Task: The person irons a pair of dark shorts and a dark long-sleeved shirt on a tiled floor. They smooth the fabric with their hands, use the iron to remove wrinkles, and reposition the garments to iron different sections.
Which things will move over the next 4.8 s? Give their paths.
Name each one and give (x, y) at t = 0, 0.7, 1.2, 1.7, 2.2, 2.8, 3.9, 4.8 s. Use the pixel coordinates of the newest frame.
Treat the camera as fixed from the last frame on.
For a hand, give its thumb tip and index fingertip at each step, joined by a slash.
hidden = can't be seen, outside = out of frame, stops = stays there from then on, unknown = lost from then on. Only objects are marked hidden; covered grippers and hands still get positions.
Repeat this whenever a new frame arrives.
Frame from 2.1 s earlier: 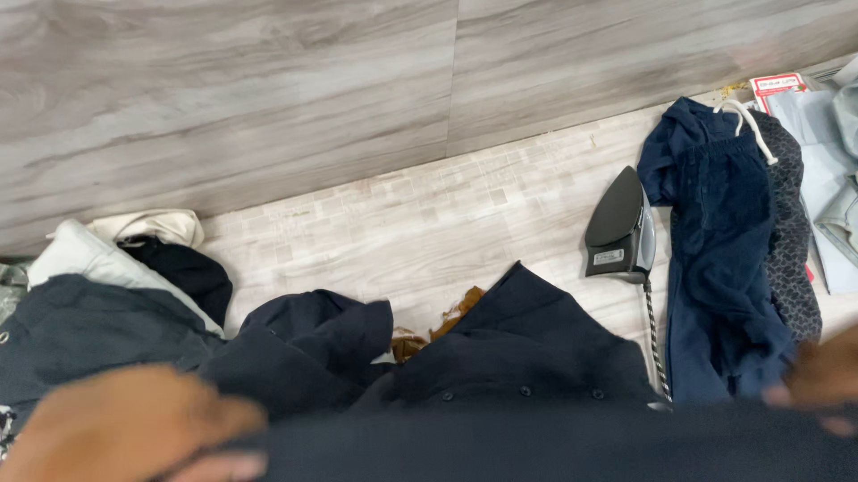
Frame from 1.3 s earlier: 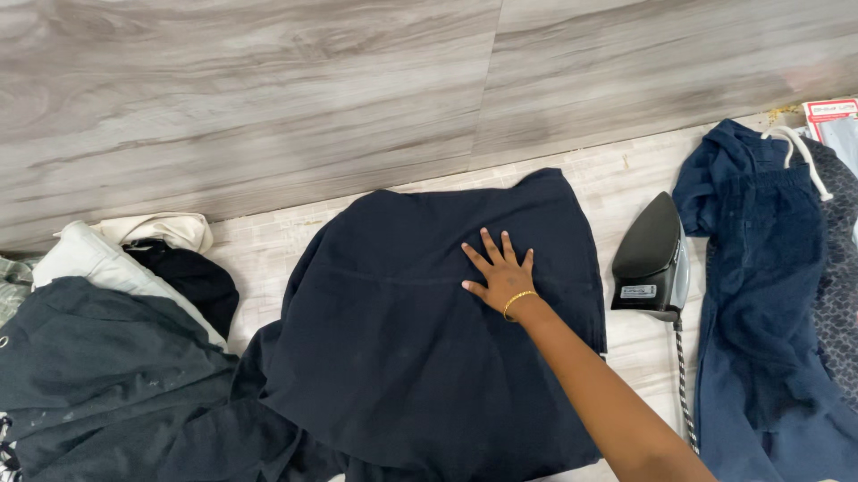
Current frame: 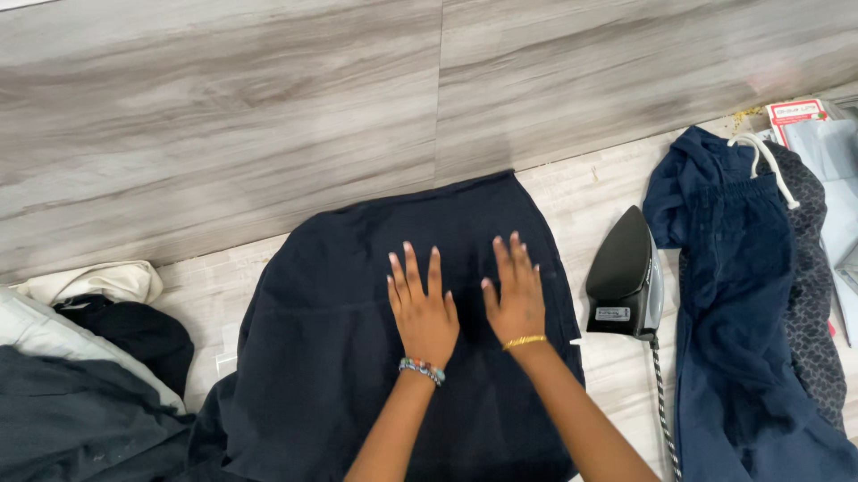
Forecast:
grey and black clothes iron: (626, 278) (626, 278) (626, 278) (626, 278) (626, 278) (626, 278) (623, 268) (519, 423)
left hand: (445, 290)/(428, 250) (474, 389)/(458, 351) (496, 437)/(494, 401) (506, 405)/(495, 402) (494, 412)/(491, 386) (491, 401)/(486, 375) outside/(535, 434) outside
right hand: (487, 278)/(501, 238) (499, 358)/(501, 323) (560, 359)/(561, 350) (521, 396)/(522, 377) (585, 426)/(627, 396) (513, 375)/(511, 350) (638, 276)/(650, 263) (510, 413)/(481, 385)

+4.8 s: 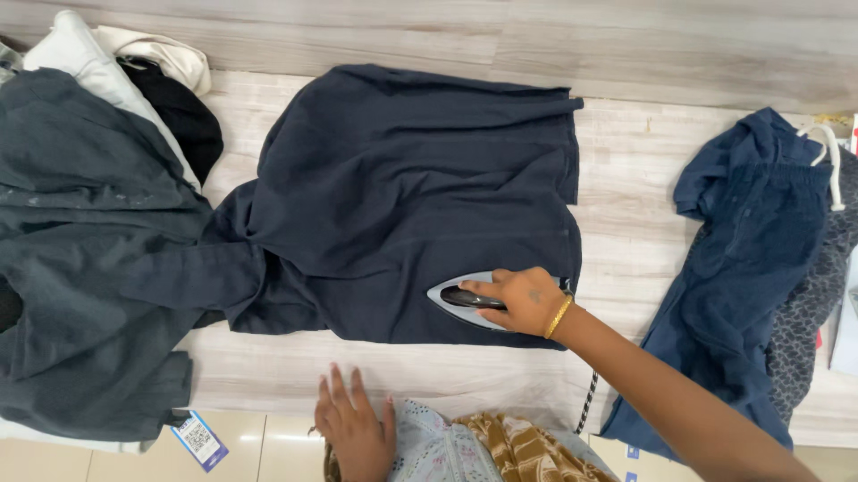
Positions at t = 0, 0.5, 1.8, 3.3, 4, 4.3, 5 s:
dark navy button-up shirt: (402, 214) (402, 214) (402, 214) (419, 225) (427, 228) (427, 228) (426, 206)
grey and black clothes iron: (493, 300) (513, 291) (548, 321) (500, 286) (475, 296) (510, 253) (561, 255)
left hand: (396, 397)/(366, 364) (452, 374)/(438, 329) (394, 343)/(396, 312) (458, 330)/(414, 261) (451, 338)/(421, 283) (383, 347)/(369, 315) (432, 297)/(422, 237)
right hand: (483, 313)/(466, 281) (503, 290)/(497, 257) (545, 312)/(545, 277) (495, 275)/(504, 244) (479, 286)/(489, 253) (506, 242)/(517, 214) (554, 250)/(572, 225)

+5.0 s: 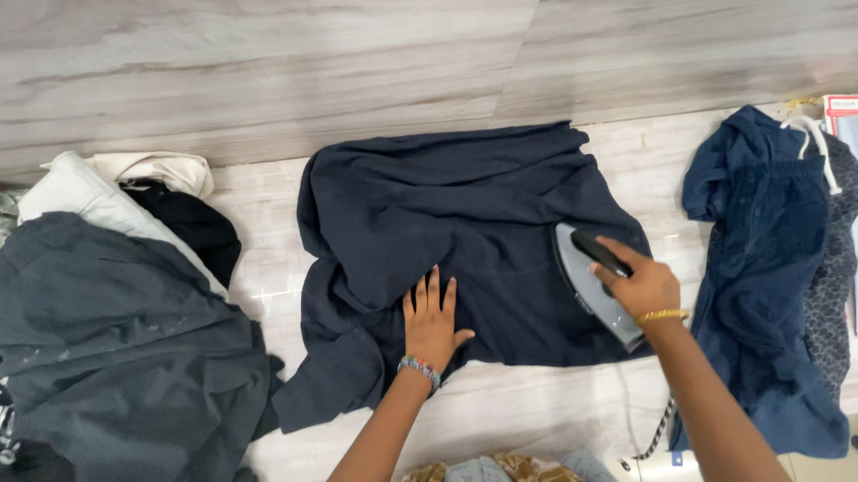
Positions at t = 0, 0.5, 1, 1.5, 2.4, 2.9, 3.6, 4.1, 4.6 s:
dark navy button-up shirt: (453, 254) (465, 284) (452, 277) (436, 295) (461, 265) (480, 268) stops
grey and black clothes iron: (598, 281) (517, 300) (550, 348) (562, 247) (547, 271) (510, 228) (565, 225) (493, 229) (537, 217)
left hand: (472, 339)/(450, 282) (448, 398)/(410, 327) (440, 387)/(423, 349) (492, 399)/(486, 392) (441, 187)/(443, 160) (452, 217)/(447, 186) (450, 225)/(440, 192) (443, 274)/(410, 223) (455, 281)/(416, 223)
right hand: (587, 275)/(597, 247) (506, 309)/(507, 276) (548, 352)/(547, 312) (549, 242)/(557, 213) (537, 266)/(545, 234) (508, 216)/(517, 188) (556, 206)/(570, 180) (483, 215)/(491, 185) (530, 196)/(542, 170)

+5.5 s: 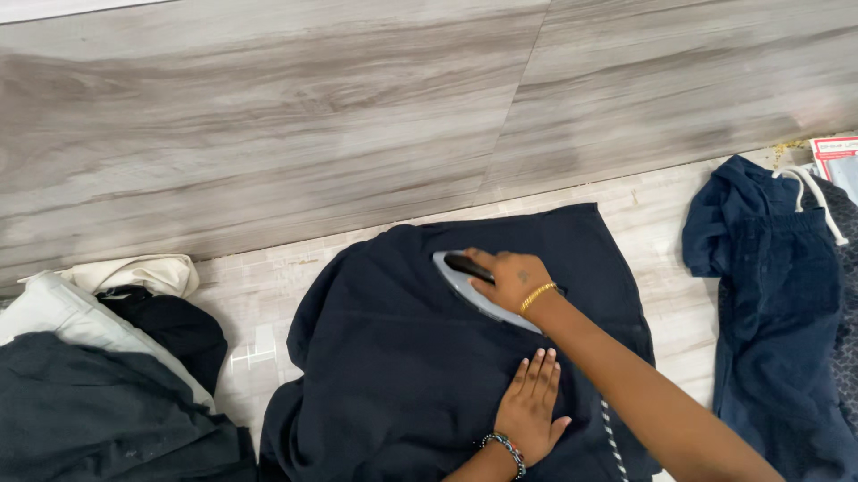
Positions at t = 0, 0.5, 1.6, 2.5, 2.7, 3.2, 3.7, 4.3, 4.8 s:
dark navy button-up shirt: (463, 359) (463, 359) (476, 379) (467, 382) (481, 382) (477, 386) (475, 378) (474, 393) (474, 393)
grey and black clothes iron: (483, 287) (500, 295) (479, 315) (562, 300) (587, 320) (496, 338) (526, 333) (498, 362) (510, 306)
left hand: (568, 421)/(553, 364) (419, 298)/(421, 288) (365, 283)/(360, 292) (498, 386)/(476, 370) (474, 315)/(473, 281) (375, 284)/(346, 265) (368, 276)/(356, 255) (427, 385)/(385, 347) (448, 390)/(433, 350)
right hand: (472, 278)/(470, 246) (488, 285)/(484, 251) (467, 305)/(470, 272) (555, 286)/(567, 255) (580, 305)/(594, 271) (489, 339)/(481, 305) (515, 331)/(519, 298) (489, 351)/(480, 318) (497, 302)/(493, 273)

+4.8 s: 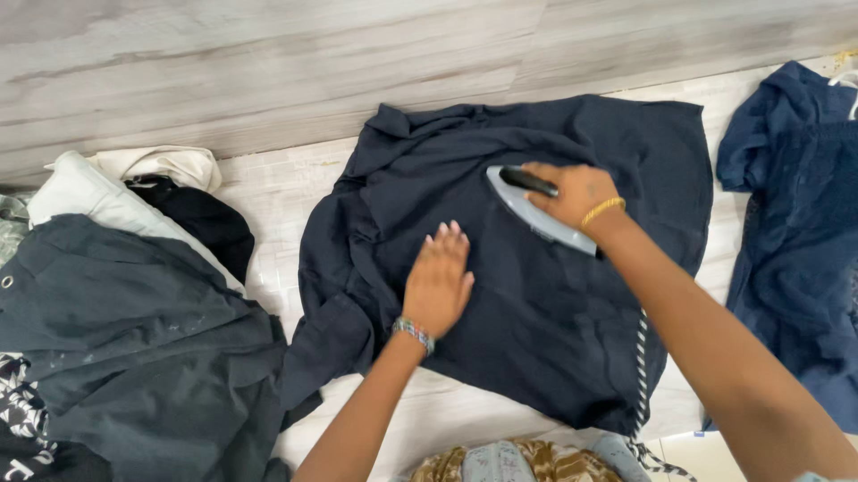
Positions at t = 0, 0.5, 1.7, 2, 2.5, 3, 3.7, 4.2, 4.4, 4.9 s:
dark navy button-up shirt: (503, 261) (503, 261) (499, 267) (502, 268) (518, 272) (509, 275) (533, 268) (516, 272) (520, 270) (502, 268)
grey and black clothes iron: (540, 205) (507, 302) (452, 311) (454, 317) (480, 354) (414, 342) (432, 298) (435, 301) (437, 310) (458, 305)
left hand: (469, 283)/(457, 244) (479, 421)/(489, 380) (305, 279)/(290, 285) (305, 285)/(296, 291) (352, 292)/(336, 292) (295, 284)/(292, 284) (371, 221)/(372, 227) (316, 193)/(325, 207) (334, 198)/(330, 215) (376, 282)/(374, 271)
right hand: (527, 200)/(525, 171) (495, 318)/(475, 287) (442, 329)/(428, 291) (444, 339)/(429, 305) (481, 367)/(466, 330) (405, 354)/(388, 321) (423, 316)/(413, 280) (425, 323)/(413, 288) (426, 325)/(411, 290) (447, 319)/(439, 282)

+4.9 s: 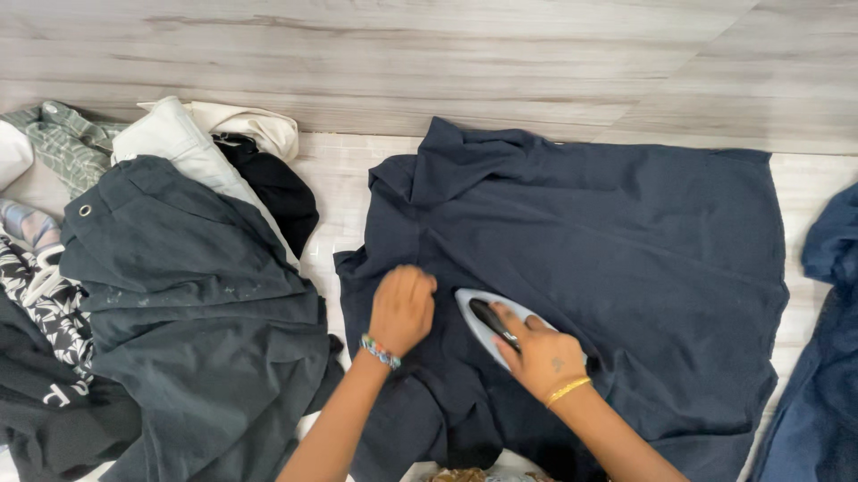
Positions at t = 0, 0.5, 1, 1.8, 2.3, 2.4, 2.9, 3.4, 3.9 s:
dark navy button-up shirt: (563, 305) (562, 316) (562, 319) (563, 316) (556, 313) (559, 314) (569, 302) (578, 295) (578, 295)
grey and black clothes iron: (509, 332) (514, 320) (524, 324) (523, 314) (522, 305) (518, 281) (516, 237) (552, 244) (609, 229)
left hand: (435, 292)/(435, 281) (439, 442)/(445, 417) (432, 373)/(426, 364) (388, 199)/(379, 187) (374, 185)/(359, 193) (378, 199)/(364, 206) (375, 158)/(357, 165) (414, 194)/(410, 169) (502, 241)/(489, 196)
right hand: (495, 344)/(494, 304) (508, 319)/(505, 279) (520, 324)/(510, 287) (515, 322)/(510, 284) (517, 296)/(519, 259) (512, 274)/(519, 237) (502, 216)/(517, 184) (544, 219)/(554, 187) (598, 200)/(614, 177)

